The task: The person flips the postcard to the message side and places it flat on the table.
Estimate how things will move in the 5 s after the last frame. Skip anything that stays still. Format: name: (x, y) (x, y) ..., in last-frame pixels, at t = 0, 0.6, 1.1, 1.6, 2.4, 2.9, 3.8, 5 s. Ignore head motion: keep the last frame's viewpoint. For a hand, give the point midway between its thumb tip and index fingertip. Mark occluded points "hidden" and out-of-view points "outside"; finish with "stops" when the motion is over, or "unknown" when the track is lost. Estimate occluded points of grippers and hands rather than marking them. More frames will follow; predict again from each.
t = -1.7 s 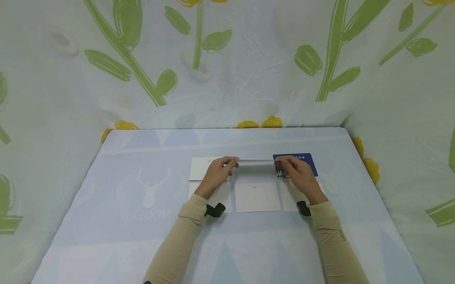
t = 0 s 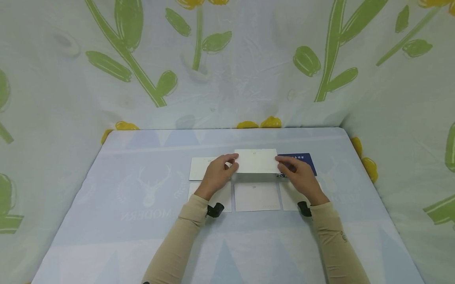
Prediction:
right hand: (276, 163) (275, 162) (273, 162) (271, 167) (269, 170) stops

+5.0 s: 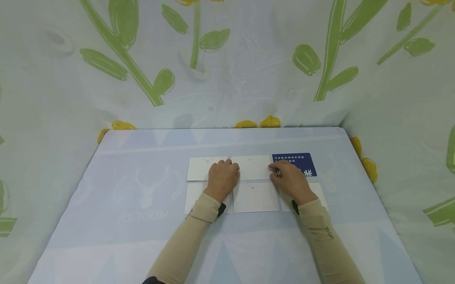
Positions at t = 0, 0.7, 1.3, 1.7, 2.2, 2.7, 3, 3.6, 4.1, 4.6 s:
left hand: (236, 169) (240, 159) (248, 156) (258, 157) (271, 160) (280, 162) stops
right hand: (269, 173) (289, 165) (312, 169) (319, 169) (317, 168) (315, 166) (312, 164) (305, 162) stops

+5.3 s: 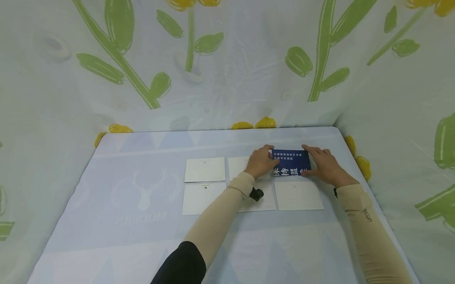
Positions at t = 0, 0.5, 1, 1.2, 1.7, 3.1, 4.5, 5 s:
right hand: (302, 160) (303, 160) (310, 158) (310, 161) (312, 159) (317, 157) (318, 160) (318, 161)

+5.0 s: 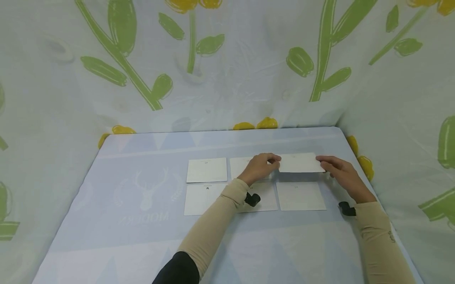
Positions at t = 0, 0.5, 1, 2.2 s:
right hand: (320, 161) (317, 162) (314, 165) (311, 170)

